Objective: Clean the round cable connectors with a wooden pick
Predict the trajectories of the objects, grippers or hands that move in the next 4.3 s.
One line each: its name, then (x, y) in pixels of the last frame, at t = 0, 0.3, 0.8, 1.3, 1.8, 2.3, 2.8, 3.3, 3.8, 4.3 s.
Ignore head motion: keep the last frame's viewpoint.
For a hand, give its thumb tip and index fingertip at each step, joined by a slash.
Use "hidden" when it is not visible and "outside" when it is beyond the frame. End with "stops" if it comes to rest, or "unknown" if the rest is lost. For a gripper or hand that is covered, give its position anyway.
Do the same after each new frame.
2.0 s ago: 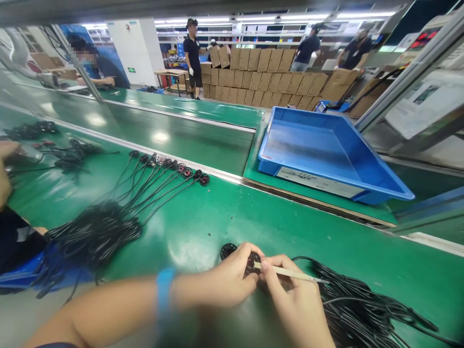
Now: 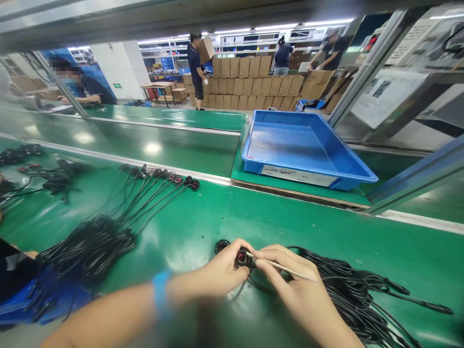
wooden pick: (284, 268) (269, 265) (280, 277) (271, 271) (264, 268) (264, 256) (270, 259) (275, 260) (279, 261) (270, 269)
round black connector with cable: (244, 258) (243, 260) (245, 262) (245, 263) (243, 264) (244, 264) (244, 264) (241, 270) (246, 267) (244, 263)
left hand: (249, 273)/(255, 259) (248, 273)/(256, 261) (248, 278)/(257, 267) (245, 281)/(255, 269) (247, 283)/(256, 268) (249, 281)/(255, 266) (247, 279)/(256, 263) (248, 282)/(253, 274) (248, 285)/(259, 269) (249, 279)/(256, 262)
right hand: (261, 261)/(253, 260) (255, 260)/(245, 260) (262, 272)/(250, 271) (256, 273)/(246, 272) (251, 269)/(246, 268) (252, 259)/(249, 259) (259, 257)/(255, 261) (245, 262)/(246, 270) (265, 260)/(261, 266) (255, 263)/(251, 263)

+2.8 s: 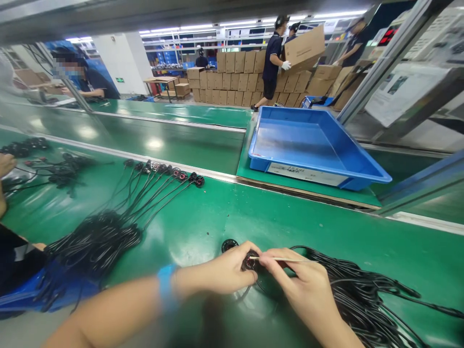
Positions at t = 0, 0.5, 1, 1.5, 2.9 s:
wooden pick: (280, 259) (285, 261) (290, 262) (279, 269) (281, 270)
left hand: (254, 278)/(263, 262) (255, 280)/(261, 273) (255, 283)/(267, 268) (256, 277)/(263, 260) (261, 265)/(259, 251)
right hand: (267, 256)/(264, 260) (253, 261)/(254, 269) (275, 260)/(270, 266) (263, 262)/(259, 262) (265, 259)/(259, 265)

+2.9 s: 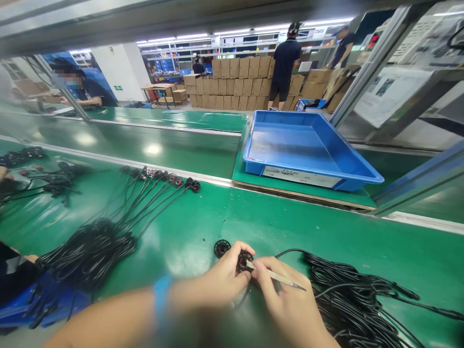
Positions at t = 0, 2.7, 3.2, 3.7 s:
wooden pick: (276, 276) (283, 222) stops
round black connector with cable: (244, 262) (241, 279) stops
bundle of black cables with round connectors: (348, 300) (335, 322) (327, 311) (328, 311)
left hand: (256, 272)/(254, 258) outside/(210, 333) outside/(212, 328) outside/(214, 325)
right hand: (259, 265)/(254, 272) outside unknown

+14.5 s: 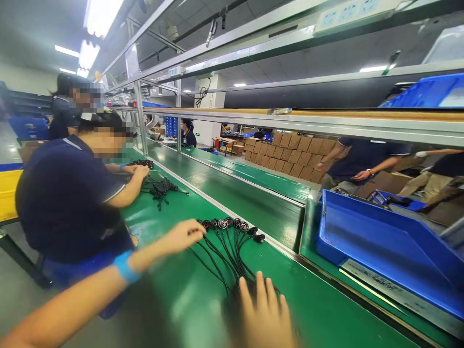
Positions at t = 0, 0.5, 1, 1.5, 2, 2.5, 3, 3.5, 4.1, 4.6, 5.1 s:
bundle of black cables with round connectors: (243, 285) (229, 252) (259, 282) outside outside outside outside outside stops
round black connector with cable: hidden hidden hidden hidden hidden hidden (287, 342) (275, 338) (285, 343) (285, 342) outside
left hand: (205, 236)/(207, 235) (242, 211)/(249, 212) (263, 232)/(269, 237) (300, 270)/(296, 269) (330, 296)/(321, 280) outside outside/(304, 318) (274, 315)/(282, 311) outside/(294, 331) (291, 331)/(290, 314) outside

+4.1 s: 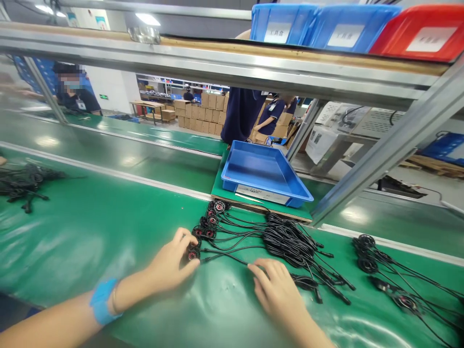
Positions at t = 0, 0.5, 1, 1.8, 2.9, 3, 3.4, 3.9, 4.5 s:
round black connector with cable: (192, 254) (195, 253) (212, 280) (214, 263) (212, 270) (212, 268) (212, 268) (215, 270) (216, 273)
left hand: (193, 256)/(197, 243) (197, 245)/(198, 235) (215, 290)/(226, 276) (215, 264)/(215, 254) (219, 271)/(215, 264) (218, 271)/(214, 263) (218, 268)/(213, 262) (218, 271)/(215, 263) (218, 277)/(218, 266)
right hand: (259, 276)/(250, 265) (228, 256)/(225, 251) unknown

